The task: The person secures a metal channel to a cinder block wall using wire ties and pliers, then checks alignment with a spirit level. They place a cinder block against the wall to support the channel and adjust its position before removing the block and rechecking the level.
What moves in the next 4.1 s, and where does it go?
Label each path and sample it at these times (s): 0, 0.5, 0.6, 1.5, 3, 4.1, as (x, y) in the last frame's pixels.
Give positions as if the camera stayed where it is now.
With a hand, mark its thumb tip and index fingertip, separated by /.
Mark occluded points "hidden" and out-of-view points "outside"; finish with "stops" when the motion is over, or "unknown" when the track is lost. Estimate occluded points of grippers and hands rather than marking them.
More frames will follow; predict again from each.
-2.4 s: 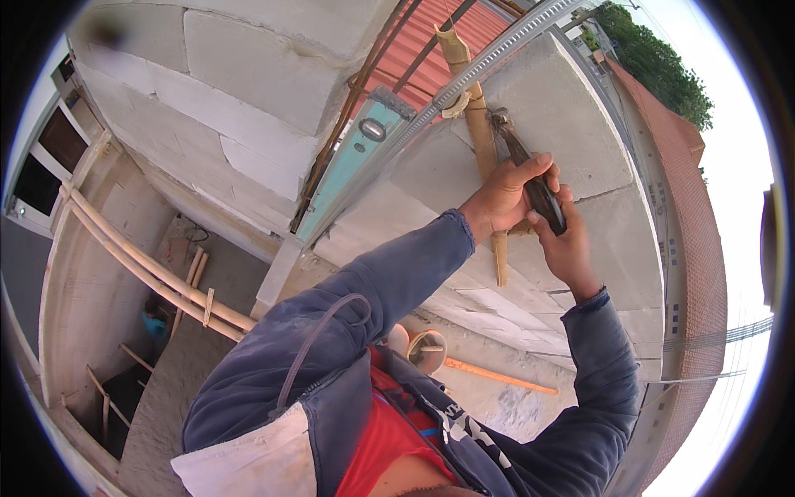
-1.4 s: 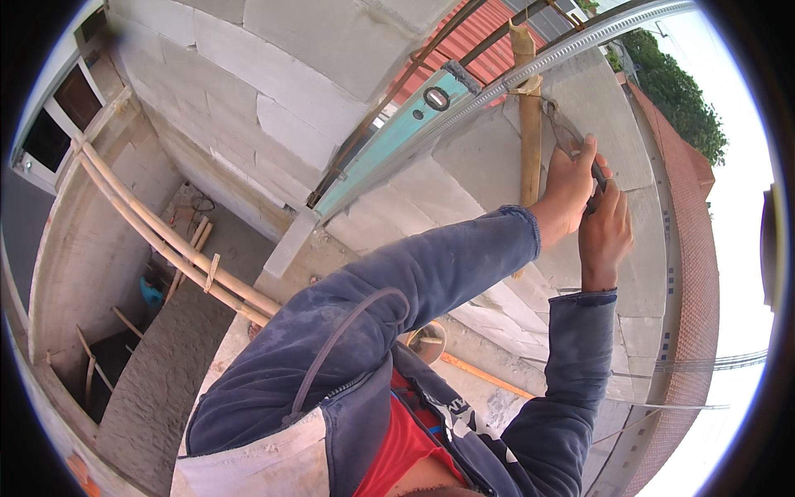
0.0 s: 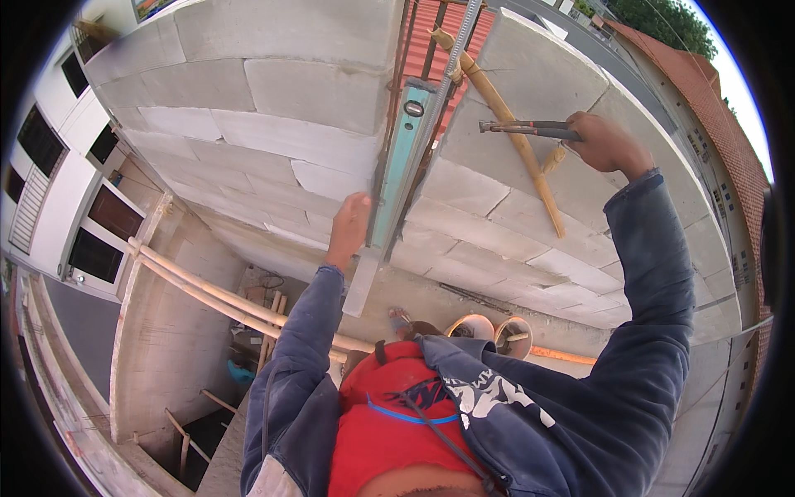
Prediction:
dark metal pliers: (532, 128) (497, 266) (492, 276) (439, 166) (411, 349) hidden
turquoise spirit level: (399, 168) (397, 166) (400, 173) (272, 286) (289, 413) (371, 407)
left hand: (367, 200)/(366, 194) (407, 117)/(399, 115) (411, 116)/(402, 119) (217, 293)/(238, 284) (278, 403)/(287, 404) (368, 398)/(375, 415)
right hand: (569, 139)/(575, 139) (508, 291)/(508, 291) (497, 298)/(499, 305) (405, 173)/(413, 165) (412, 361)/(423, 350) (360, 293)/(364, 270)

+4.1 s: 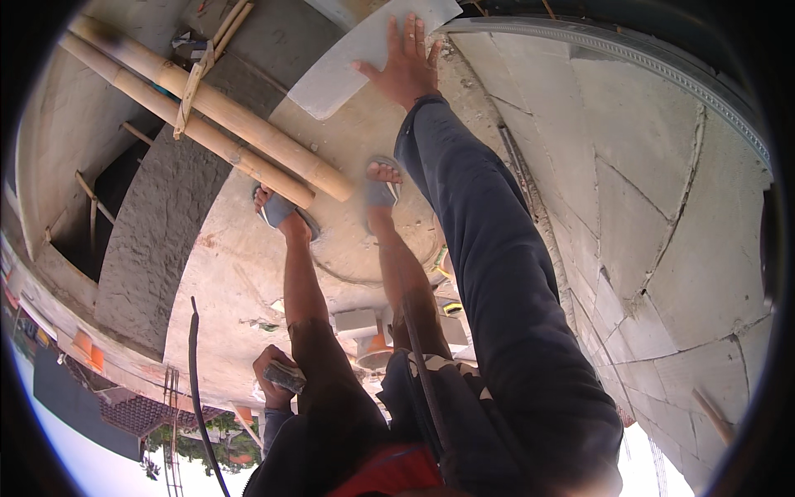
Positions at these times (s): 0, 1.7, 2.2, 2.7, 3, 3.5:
turquoise spirit level: (284, 376) hidden hidden hidden hidden outside
light grey cinder block: (366, 56) hidden hidden (369, 34) (375, 36) (377, 38)

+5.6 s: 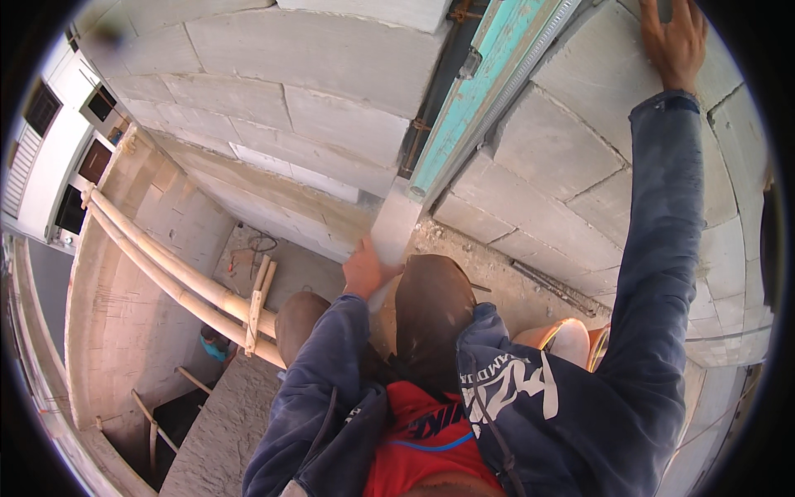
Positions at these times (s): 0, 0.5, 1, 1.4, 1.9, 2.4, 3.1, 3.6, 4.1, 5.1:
light grey cinder block: (393, 227) (390, 233) (389, 235) (380, 258) (379, 256) (377, 255) (386, 255) (390, 257) (387, 257) (383, 255)
left hand: (402, 268)/(365, 234) (404, 267)/(363, 235) (401, 268)/(362, 236) (325, 279)/(324, 290) (340, 290)/(353, 281) (337, 290)/(350, 280) (347, 290)/(358, 285) (353, 292)/(364, 284) (350, 294)/(362, 283) (340, 290)/(354, 280)

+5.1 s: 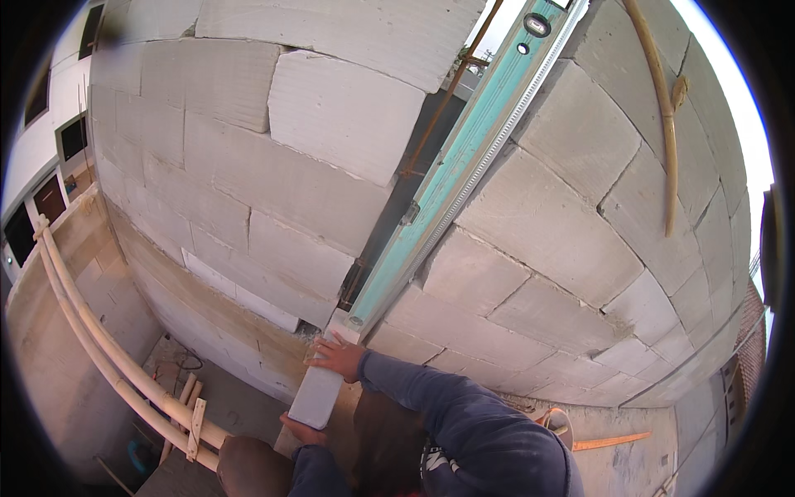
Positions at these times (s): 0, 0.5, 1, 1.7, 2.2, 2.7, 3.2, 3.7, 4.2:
turquoise spirit level: (437, 193) (437, 193) (437, 193) (437, 193) (451, 163) (455, 164) (460, 159) stops
light grey cinder block: (324, 379) (325, 379) (324, 380) (318, 375) (329, 356) (329, 360) (331, 357) (327, 359) (333, 357)
left hand: (283, 410)/(296, 402) (281, 411)/(295, 400) (281, 410)/(296, 400) (258, 403)/(264, 402) (335, 388)/(305, 367) stops
right hand: (352, 377)/(307, 362) (352, 372)/(307, 362) (351, 373)/(306, 361) (349, 342)/(331, 315) (507, 109)/(537, 82) (497, 115)/(537, 83) (498, 104)/(543, 78) (562, 15)/(599, 11) outside

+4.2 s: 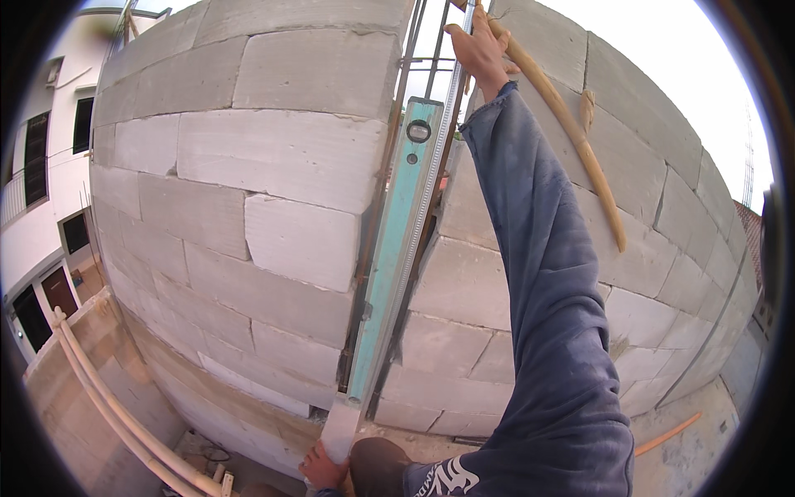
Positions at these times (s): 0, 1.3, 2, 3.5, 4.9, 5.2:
turquoise spirit level: (390, 255) (362, 344) (365, 344) (377, 297) (419, 271) (413, 266)
light grey cinder block: (339, 432) (334, 437) (331, 447) (329, 449) (352, 439) (352, 439)
left hand: (348, 461)/(314, 443) (344, 472)/(314, 441) (340, 486)/(307, 454) (337, 459)/(307, 442) (426, 315)/(380, 285) (418, 314)/(379, 284)
right hand: (445, 27)/(471, 5) (345, 325)/(350, 314) (354, 339)/(366, 315) (360, 361)/(361, 330) (384, 350)/(394, 343) (382, 346)/(388, 339)

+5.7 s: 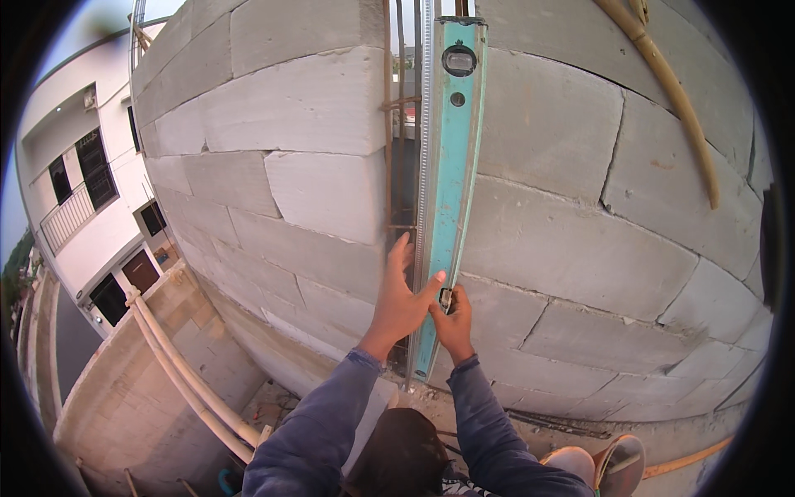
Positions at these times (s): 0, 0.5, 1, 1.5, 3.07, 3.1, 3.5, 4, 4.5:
turquoise spirit level: (448, 217) (454, 230) (454, 230) (452, 245) (485, 244) (498, 245) (492, 198) (389, 185) (394, 144)
light grey cinder block: (376, 408) (376, 408) (357, 425) (351, 426) (347, 426) (351, 415) stops
left hand: (440, 275)/(403, 236) (365, 396)/(346, 369) (361, 422)/(356, 404) (355, 420)/(348, 400) (352, 411)/(343, 395) (355, 407)/(345, 390) (459, 349)/(437, 319) (398, 265)/(397, 254) (411, 194)/(414, 194)
right hand: (427, 299)/(438, 288) (453, 338)/(471, 324) (459, 316)/(481, 299) (448, 237)/(458, 223) (467, 263)/(472, 251) (474, 268)/(481, 256) (427, 281)/(452, 252) (541, 177)/(560, 152) (538, 187)/(554, 158)

